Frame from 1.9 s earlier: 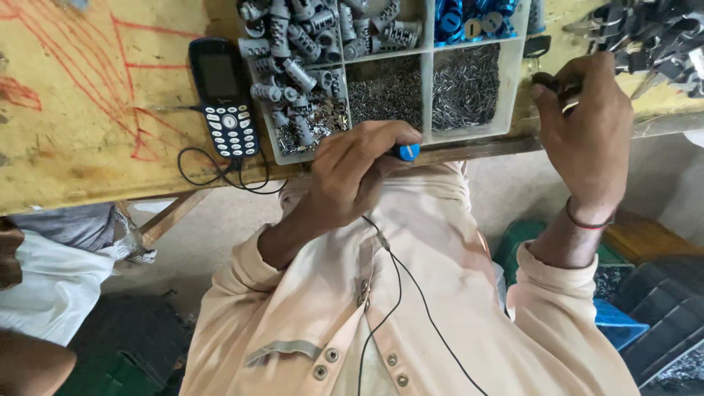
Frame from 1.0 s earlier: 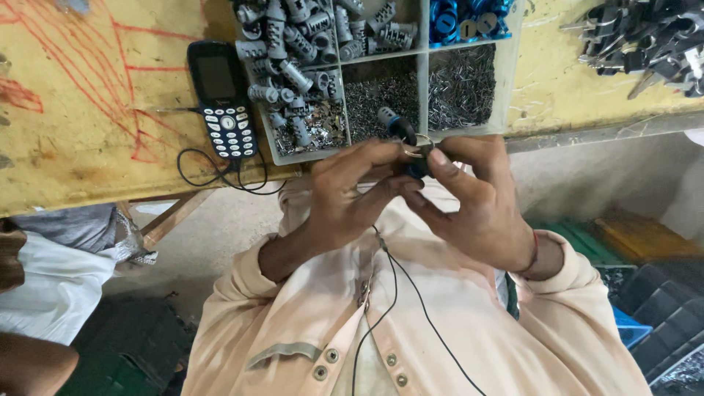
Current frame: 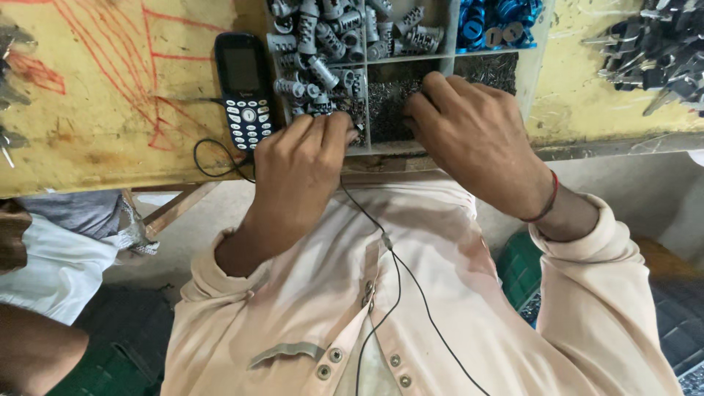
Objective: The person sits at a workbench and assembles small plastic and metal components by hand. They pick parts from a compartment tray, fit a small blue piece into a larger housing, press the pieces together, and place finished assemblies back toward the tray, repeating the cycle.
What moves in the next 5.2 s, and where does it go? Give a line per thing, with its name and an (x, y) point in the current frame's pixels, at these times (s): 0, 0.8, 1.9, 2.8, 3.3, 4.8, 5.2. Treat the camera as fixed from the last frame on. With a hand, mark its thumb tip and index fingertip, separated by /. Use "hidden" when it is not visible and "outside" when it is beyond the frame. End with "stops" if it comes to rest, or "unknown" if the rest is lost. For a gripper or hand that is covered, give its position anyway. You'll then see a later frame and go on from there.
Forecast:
tiny metal shutter with spring: hidden (428, 139) (413, 148) (426, 145) (426, 156) (410, 158) (420, 152)
left hand: (346, 136)/(339, 138) (413, 143)/(420, 126) (409, 152)/(409, 141) (416, 149)/(421, 139) (412, 160)/(418, 145) (400, 159)/(404, 155) (413, 158)/(412, 157)
right hand: (413, 126)/(424, 117) (440, 142)/(430, 142) (468, 116)/(479, 105) (438, 149)/(442, 139) (434, 158)/(439, 152) unknown

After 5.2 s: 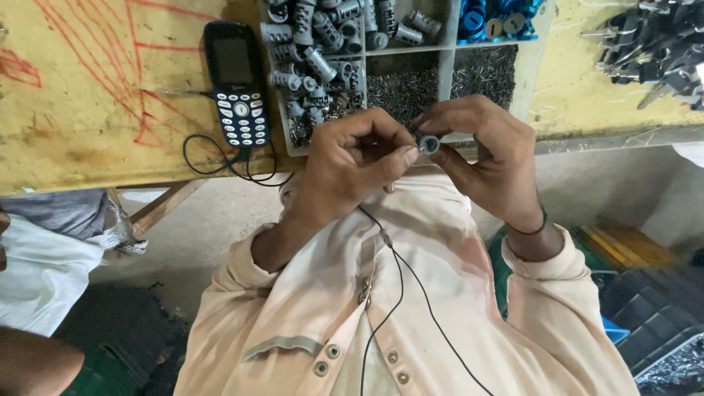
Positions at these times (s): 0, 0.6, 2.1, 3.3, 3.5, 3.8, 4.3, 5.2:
grey lock cylinder: (428, 144) (416, 146) (425, 167) (445, 156) (438, 173) (412, 133) (423, 138) hidden
black-headed keys with attached lock cylinder: hidden hidden hidden hidden hidden (628, 35) (665, 33) hidden
left hand: (409, 154)/(408, 152) (408, 154)/(397, 153) (418, 175)/(423, 159) (430, 175)/(436, 154) (442, 179)/(453, 150) (424, 149)/(428, 120) (431, 149)/(438, 122) (368, 135)/(359, 114)
right hand: (424, 150)/(426, 122) (454, 151)/(417, 130) outside/(558, 5) (441, 168)/(451, 128) (437, 173)/(444, 126) (643, 57)/(642, 39) (660, 67)/(666, 52) (577, 76)/(609, 35)

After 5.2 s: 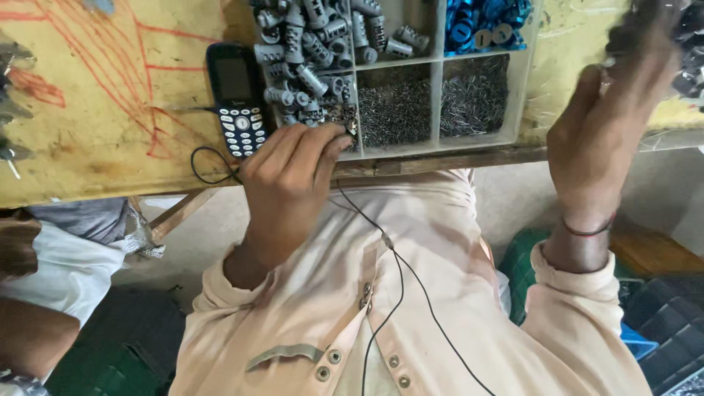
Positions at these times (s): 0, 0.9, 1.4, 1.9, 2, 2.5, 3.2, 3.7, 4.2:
tiny metal shutter with spring: hidden hidden hidden hidden hidden hidden (405, 151) (404, 162) (407, 165)
left hand: (356, 147)/(345, 128) (332, 147)/(319, 134) (335, 139)/(331, 132) (323, 137)/(319, 125) (329, 140)/(323, 131) (385, 154)/(387, 141) (395, 157)/(394, 141) (398, 168)/(396, 154) (400, 168)/(397, 156)
right hand: (564, 85)/(591, 45) (408, 108)/(412, 96) (424, 101)/(432, 103) (416, 111)/(423, 107) (415, 112)/(423, 110) (415, 153)/(409, 152) (416, 152)/(422, 144) (462, 108)/(474, 98) (475, 111)/(480, 101)

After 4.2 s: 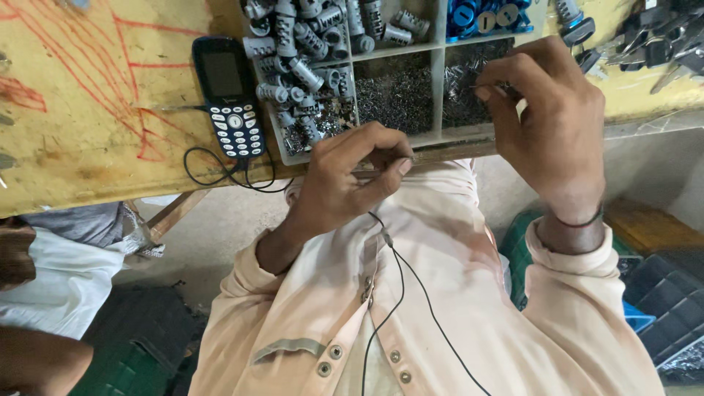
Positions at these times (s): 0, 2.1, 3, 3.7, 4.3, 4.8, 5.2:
grey lock cylinder: hidden hidden (418, 159) (416, 160) (410, 166) (395, 147) (407, 142)
tiny metal shutter with spring: (412, 160) (391, 158) (408, 159) hidden hidden hidden hidden
left hand: (405, 163)/(402, 151) (382, 161)/(387, 154) (406, 167)/(398, 168) (396, 163)/(393, 166) (413, 179)/(406, 154) (394, 149)/(393, 142) (406, 155)/(403, 148)
right hand: (483, 101)/(488, 90) (395, 39)/(394, 27) (446, 152)/(422, 145) (431, 148)/(422, 142) (426, 178)/(426, 151) unknown

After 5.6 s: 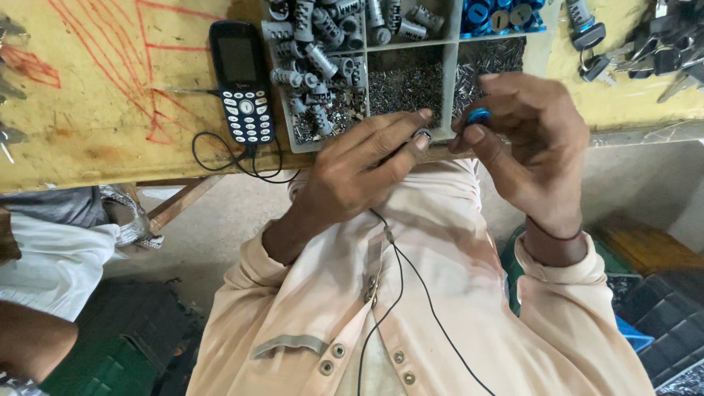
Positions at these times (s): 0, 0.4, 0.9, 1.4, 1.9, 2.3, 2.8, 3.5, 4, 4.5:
black-headed keys with attached lock cylinder: (587, 36) (587, 36) (587, 36) (597, 87) (438, 120) hidden hidden hidden hidden hidden
grey lock cylinder: (421, 137) (430, 150) (430, 181) (425, 159) (432, 150) hidden hidden hidden hidden hidden
blue keyhole cap: (477, 117) (439, 146) (441, 185) (439, 161) (439, 153) hidden hidden hidden hidden hidden
tiny metal shutter with spring: hidden hidden hidden hidden hidden hidden hidden (420, 122) (431, 137) (425, 154)
left hand: (414, 154)/(413, 143) (419, 167)/(417, 161) (435, 193)/(442, 166) (433, 165)/(437, 141) (432, 169)/(435, 140) (358, 139)/(355, 125) (345, 129)/(334, 128) (406, 128)/(408, 108) (418, 141)/(427, 124) (412, 157)/(425, 143)
right hand: (475, 132)/(485, 98) (447, 153)/(454, 139) (487, 168)/(485, 121) (572, 115)/(601, 98) (423, 186)/(450, 126) (453, 115)/(463, 78) (406, 117)/(414, 107) (440, 123)/(443, 114) (440, 140)/(433, 135) (433, 152)/(430, 146)

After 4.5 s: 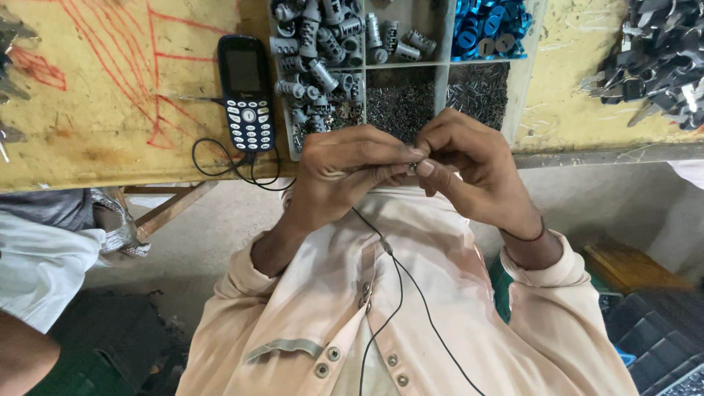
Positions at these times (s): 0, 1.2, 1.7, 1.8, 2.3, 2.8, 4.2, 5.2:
grey lock cylinder: hidden hidden hidden hidden hidden hidden (417, 154) (425, 170)
tiny metal shutter with spring: (414, 166) (402, 162) (393, 156) (393, 158) (398, 156) (405, 160) (404, 159) hidden
left hand: (401, 169)/(413, 155) (397, 165)/(397, 156) (386, 159)/(389, 153) (385, 159)/(388, 153) (391, 158)/(391, 151) (394, 161)/(402, 150) (395, 165)/(395, 161) (416, 188)/(409, 161)
right hand: (421, 165)/(418, 159) (493, 169)/(500, 128) (469, 123)/(482, 117) (473, 122)/(485, 114) (486, 114)/(494, 107) (415, 166)/(425, 158) (426, 152)/(414, 134) (421, 171)/(422, 138)

